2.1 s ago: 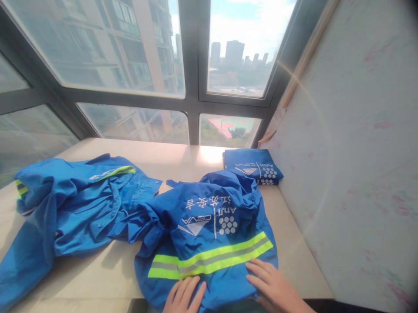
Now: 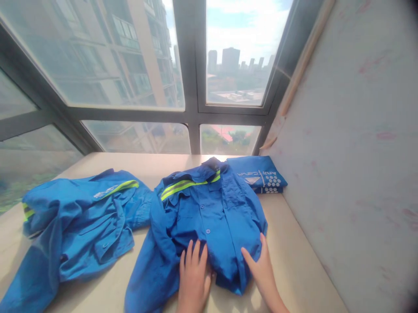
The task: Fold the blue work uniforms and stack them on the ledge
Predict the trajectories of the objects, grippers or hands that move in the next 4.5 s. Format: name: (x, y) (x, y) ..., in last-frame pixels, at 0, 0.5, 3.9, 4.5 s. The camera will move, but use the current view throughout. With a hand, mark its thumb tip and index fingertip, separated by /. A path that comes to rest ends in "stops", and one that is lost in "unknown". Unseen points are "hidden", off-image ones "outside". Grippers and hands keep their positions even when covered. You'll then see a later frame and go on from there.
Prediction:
blue work shirt with reflective stripe: (204, 222) (205, 231) (199, 258) (198, 230)
left hand: (201, 269)/(207, 248) (175, 228)/(180, 217) outside/(130, 303) (184, 202)/(184, 193)
right hand: (246, 249)/(259, 235) (265, 220)/(259, 216) (263, 271)/(256, 264) (213, 196)/(212, 189)

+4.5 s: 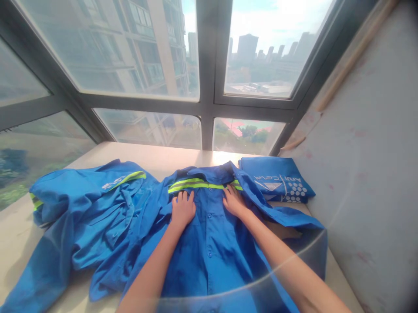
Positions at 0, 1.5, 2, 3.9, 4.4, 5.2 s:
blue work shirt with reflective stripe: (209, 239) (209, 213) (202, 234) (202, 234) (202, 234) (202, 230)
blue work shirt with reflective stripe: (85, 222) (85, 222) (76, 226) (49, 217) (70, 210) (70, 210)
left hand: (192, 202)/(193, 191) (190, 157)/(190, 159) (135, 210)/(135, 201) (98, 187)/(92, 187) (193, 242)/(194, 225) (200, 240)/(202, 227)
right hand: (225, 198)/(223, 189) (219, 158)/(220, 156) (208, 220)/(210, 203) (208, 250)/(208, 230) (222, 250)/(218, 233) (311, 235)/(311, 222)

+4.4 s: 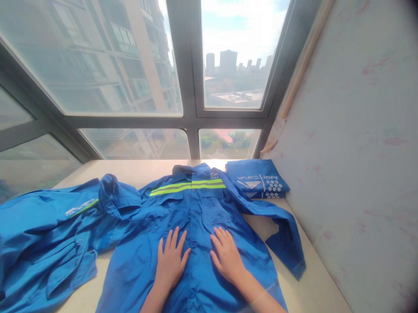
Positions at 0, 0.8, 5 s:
left hand: (187, 249)/(187, 232) (193, 246)/(194, 233) (236, 297)/(244, 296)
right hand: (215, 252)/(210, 236) (288, 225)/(289, 214) (262, 218)/(258, 220)

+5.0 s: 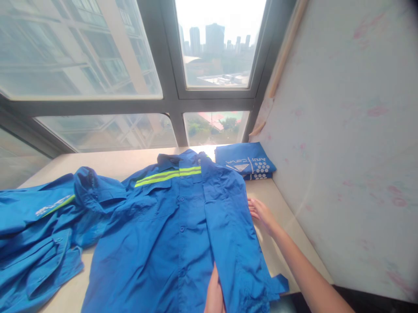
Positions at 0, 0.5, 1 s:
left hand: (225, 272)/(232, 268) (242, 292)/(237, 272) unknown
right hand: (249, 199)/(245, 201) (266, 267)/(263, 255) (269, 251)/(263, 239)

